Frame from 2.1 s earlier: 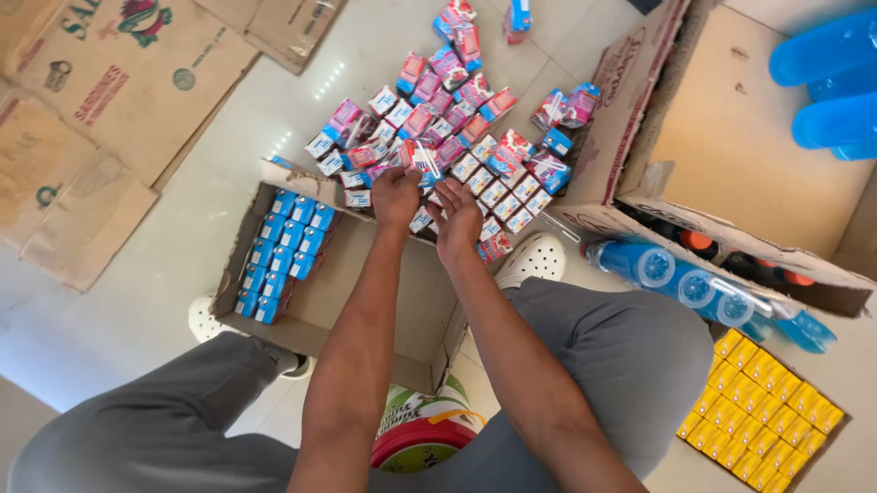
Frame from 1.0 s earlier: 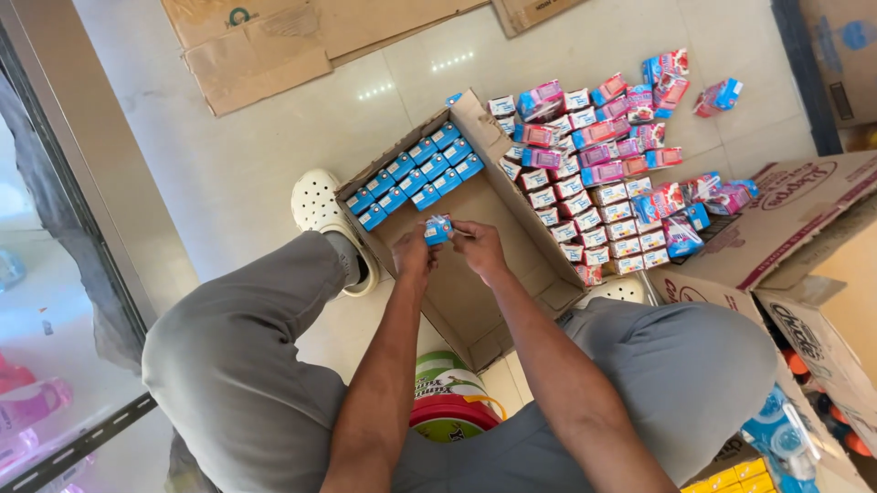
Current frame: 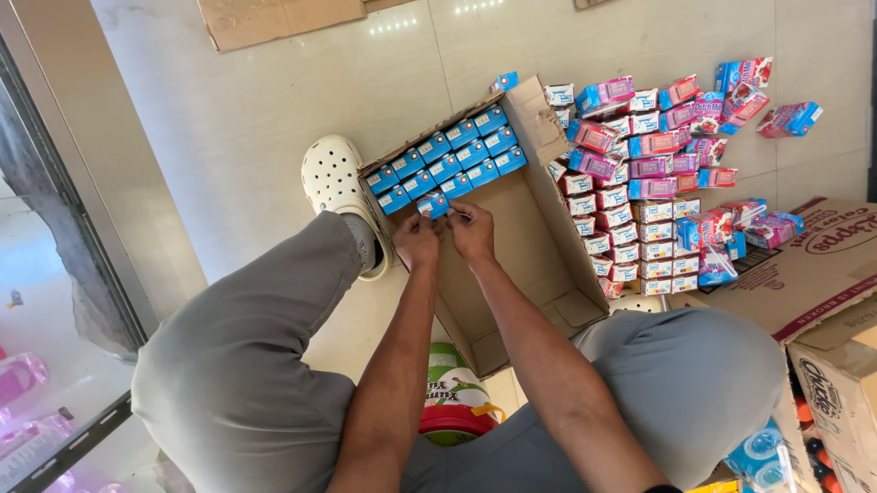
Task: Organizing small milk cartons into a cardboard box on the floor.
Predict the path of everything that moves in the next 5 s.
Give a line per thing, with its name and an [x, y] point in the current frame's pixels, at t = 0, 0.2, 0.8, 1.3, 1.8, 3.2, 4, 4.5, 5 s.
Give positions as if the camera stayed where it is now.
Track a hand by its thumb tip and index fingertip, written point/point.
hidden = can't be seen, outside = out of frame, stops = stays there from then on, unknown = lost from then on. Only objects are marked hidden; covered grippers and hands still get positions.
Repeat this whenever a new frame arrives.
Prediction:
blue and red milk carton: [433, 205] [432, 206] [431, 205] [432, 205] [429, 205] [404, 189] stops
blue and red milk carton: [704, 229] [704, 229] [704, 229] [704, 229] [704, 229] [675, 215] [620, 224] [600, 212] [538, 186]
left hand: [427, 213]/[428, 214] [425, 211]/[428, 213] [424, 212]/[426, 212] [425, 212]/[422, 210] [422, 213]/[421, 210] [583, 265]/[582, 257] [613, 259]/[616, 225] [597, 245]/[607, 227] [545, 226]/[537, 197]
right hand: [450, 210]/[448, 201] [448, 212]/[447, 203] [447, 215]/[448, 202] [451, 215]/[446, 205] [447, 216]/[446, 204] [678, 227]/[718, 211] [636, 230]/[644, 228] [670, 200]/[644, 196] [561, 180]/[558, 162]

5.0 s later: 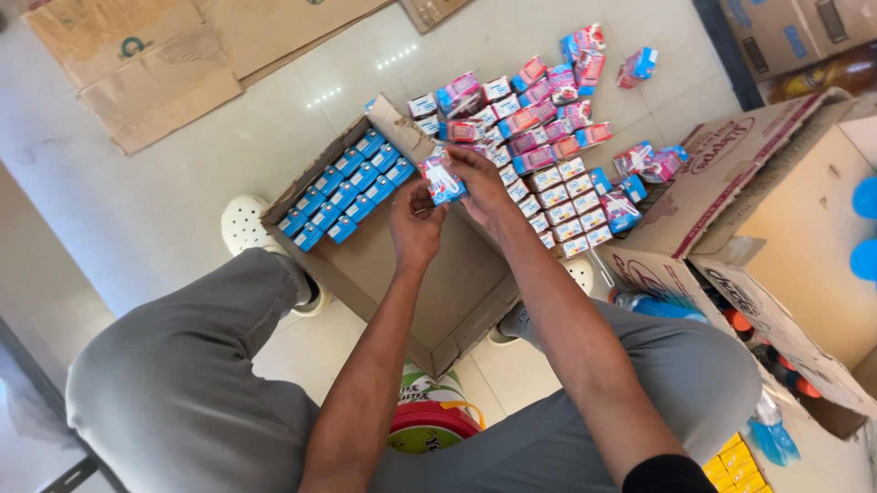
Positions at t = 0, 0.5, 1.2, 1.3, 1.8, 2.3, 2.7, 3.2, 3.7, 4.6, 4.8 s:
blue and red milk carton: [341, 229] [341, 229] [341, 229] [341, 229] [341, 229] [341, 229] [341, 229] [341, 229] [332, 213] [336, 201] [336, 201]
blue and red milk carton: [441, 178] [397, 203] [328, 243] [322, 241] [311, 231] [307, 228] [310, 229] [310, 232] [308, 234] [317, 236] [318, 238]
left hand: [446, 205]/[430, 183] [402, 213]/[390, 207] [335, 240]/[321, 242] [329, 240]/[314, 241] [317, 240]/[302, 236] [324, 237]/[312, 227] [332, 242]/[312, 226] [332, 235]/[322, 231] [307, 230]/[321, 225] [314, 231]/[330, 225] [320, 228]/[334, 236]
right hand: [447, 162]/[443, 150] [401, 186]/[391, 190] [341, 231]/[334, 240] [334, 230]/[327, 237] [319, 227]/[324, 224] [321, 226]/[325, 221] [326, 226]/[332, 224] [321, 214]/[331, 224] [322, 210]/[329, 217] [337, 212]/[337, 215] [342, 204]/[347, 209]

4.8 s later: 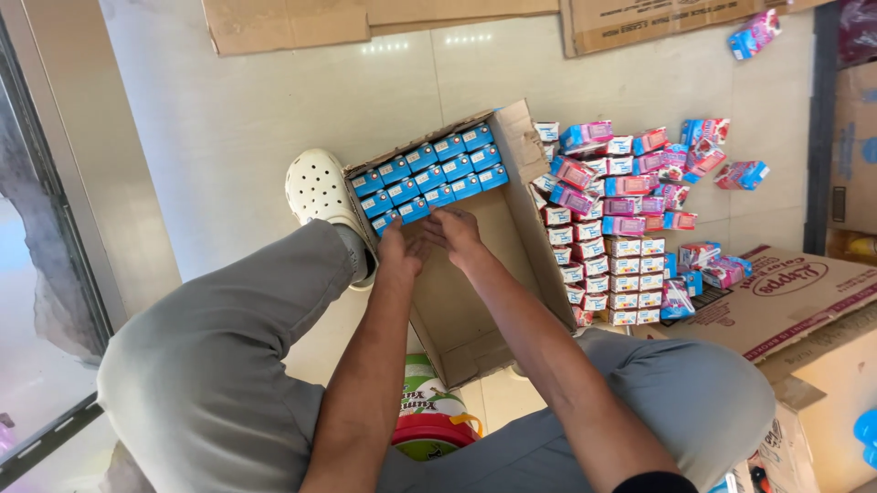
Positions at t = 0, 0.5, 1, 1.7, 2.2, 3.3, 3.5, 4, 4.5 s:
blue and red milk carton: [385, 222] [430, 223] stops
shallow open cardboard box: [460, 242] [460, 242] [474, 235] [484, 236] [490, 245] [504, 227] [508, 219] [537, 236] [537, 236]
left hand: [396, 217]/[402, 227] [412, 219]/[382, 211] [451, 283]/[402, 280] [468, 295]/[413, 279] [481, 317]/[428, 291] [468, 289]/[465, 279] [473, 291]/[455, 271] [512, 269]/[488, 261] [370, 393]/[352, 371]
right hand: [433, 206]/[432, 210] [540, 235]/[584, 244] [537, 317]/[540, 325] [567, 318]/[556, 317] [568, 301]/[564, 306] [556, 328]/[544, 329] [560, 323]/[546, 322] [600, 334]/[595, 320] outside

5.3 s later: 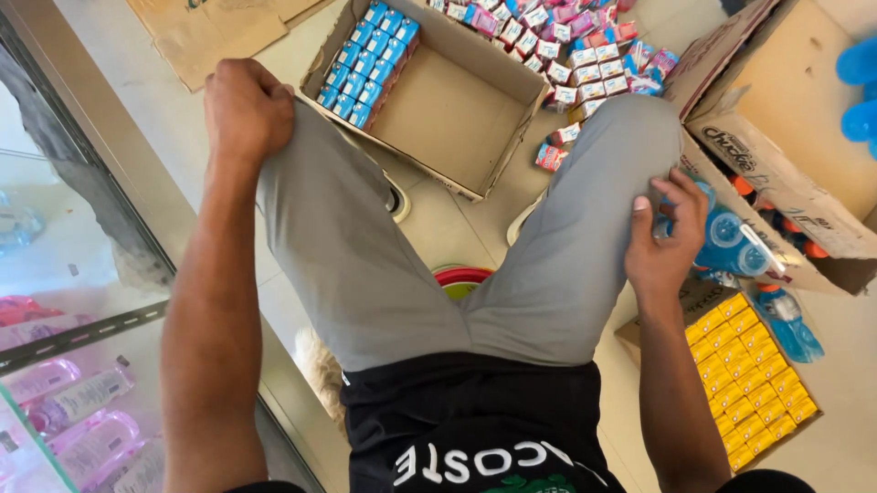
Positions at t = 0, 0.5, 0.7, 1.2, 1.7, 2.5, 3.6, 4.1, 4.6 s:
blue and red milk carton: [552, 157] [552, 157] [552, 157] [552, 157] [550, 169] [567, 177] [529, 58] [446, 59] [399, 27]
left hand: [283, 89]/[275, 94] [283, 135]/[286, 131] [252, 107]/[251, 105] [507, 29]/[502, 14] [557, 158]/[554, 143] [558, 152]/[574, 134] [527, 40]/[524, 15] [441, 49]/[431, 30] [399, 26]/[385, 10]
right hand: [642, 198]/[656, 182] [653, 209]/[644, 200] [650, 183]/[644, 176] [629, 155]/[622, 155] [587, 174]/[583, 174] [600, 160]/[590, 164] [565, 34]/[547, 36] [462, 48]/[460, 51] [408, 26]/[410, 13]

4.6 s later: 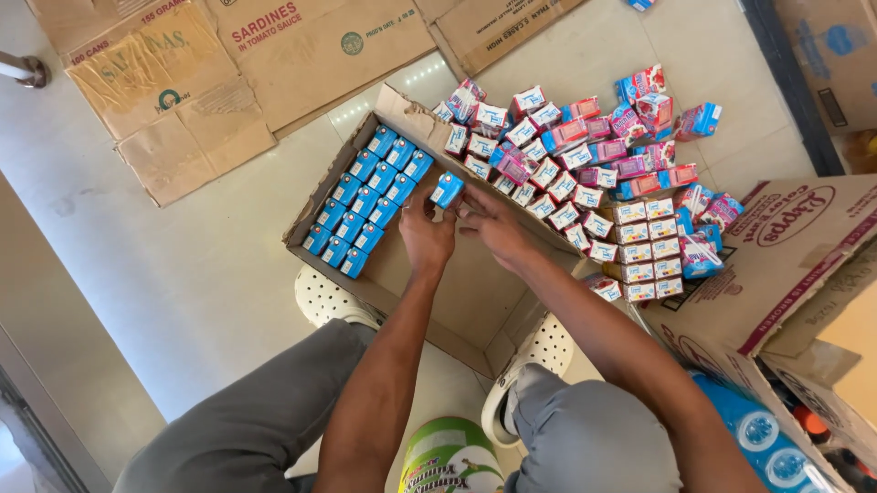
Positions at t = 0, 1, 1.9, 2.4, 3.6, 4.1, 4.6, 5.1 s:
blue and red milk carton: [447, 190] [437, 181] [433, 187] [438, 197] [424, 199] stops
blue and red milk carton: [604, 289] [604, 289] [604, 289] hidden [582, 315] [579, 319] [585, 338] [597, 327]
left hand: [451, 211]/[435, 191] [438, 198]/[422, 176] [441, 208]/[430, 190] [464, 220]/[457, 205] [626, 356]/[617, 312] [607, 366]/[621, 337] [611, 344]/[606, 319] [615, 335]/[624, 320]
right hand: [462, 211]/[463, 184] [444, 196]/[444, 179] [448, 200]/[445, 184] [606, 266]/[599, 253] [631, 361]/[622, 350] [627, 339]/[621, 328] [641, 360]/[628, 347] [661, 364]/[665, 343]

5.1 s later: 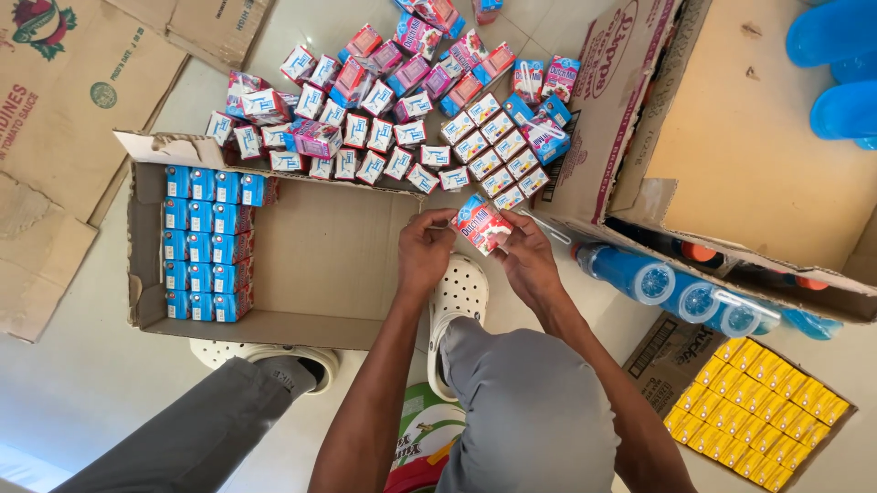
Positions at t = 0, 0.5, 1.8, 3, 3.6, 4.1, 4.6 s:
blue and red milk carton: [481, 225] [458, 223] [308, 220] [241, 220] [238, 213] [245, 213] [237, 214]
left hand: [450, 232]/[453, 213] [425, 242]/[421, 214] [294, 243]/[267, 224] [227, 232]/[210, 226] stops
right hand: [500, 237]/[502, 215] [468, 251]/[480, 216] [317, 225]/[313, 202] [234, 227]/[232, 208] [234, 227]/[236, 201] [242, 217]/[253, 196] [250, 199]/[256, 174]

